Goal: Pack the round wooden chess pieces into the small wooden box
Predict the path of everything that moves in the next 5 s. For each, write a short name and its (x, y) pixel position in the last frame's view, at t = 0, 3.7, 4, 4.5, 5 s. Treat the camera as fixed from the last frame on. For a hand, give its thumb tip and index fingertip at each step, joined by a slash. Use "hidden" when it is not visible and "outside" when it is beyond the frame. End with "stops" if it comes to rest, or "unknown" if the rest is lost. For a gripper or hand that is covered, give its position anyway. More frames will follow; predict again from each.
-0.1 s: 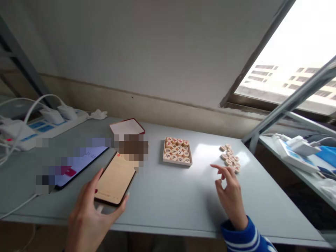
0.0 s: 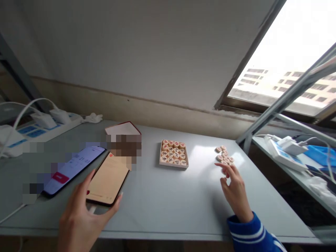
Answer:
round wooden chess piece: (218, 149) hidden (180, 148) (179, 146) (176, 148)
round wooden chess piece: (224, 148) (224, 148) (224, 148) (224, 148) (210, 148)
left hand: (118, 190)/(95, 169) (157, 140)/(156, 143) (161, 143)/(159, 149) stops

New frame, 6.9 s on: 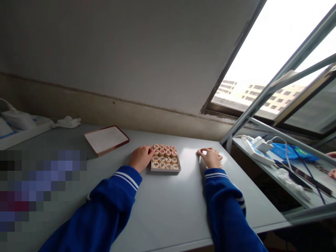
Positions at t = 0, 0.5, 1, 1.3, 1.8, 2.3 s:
round wooden chess piece: (199, 153) (157, 155) stops
round wooden chess piece: hidden (208, 159) (204, 158) (202, 158) (167, 157) (162, 157)
right hand: (200, 149)/(200, 150) (158, 160)/(157, 153) (204, 156)/(206, 153) (203, 156)/(205, 158) (165, 160)/(168, 156) (175, 154)/(176, 151)

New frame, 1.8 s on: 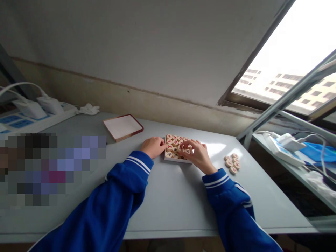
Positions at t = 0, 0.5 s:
right hand: (178, 151)/(181, 147) (189, 146)/(190, 143)

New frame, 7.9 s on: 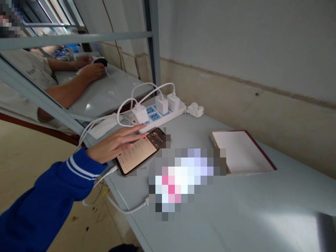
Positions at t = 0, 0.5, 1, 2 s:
left hand: (134, 147)/(147, 135) (135, 146)/(148, 137) (139, 222)/(160, 195) outside

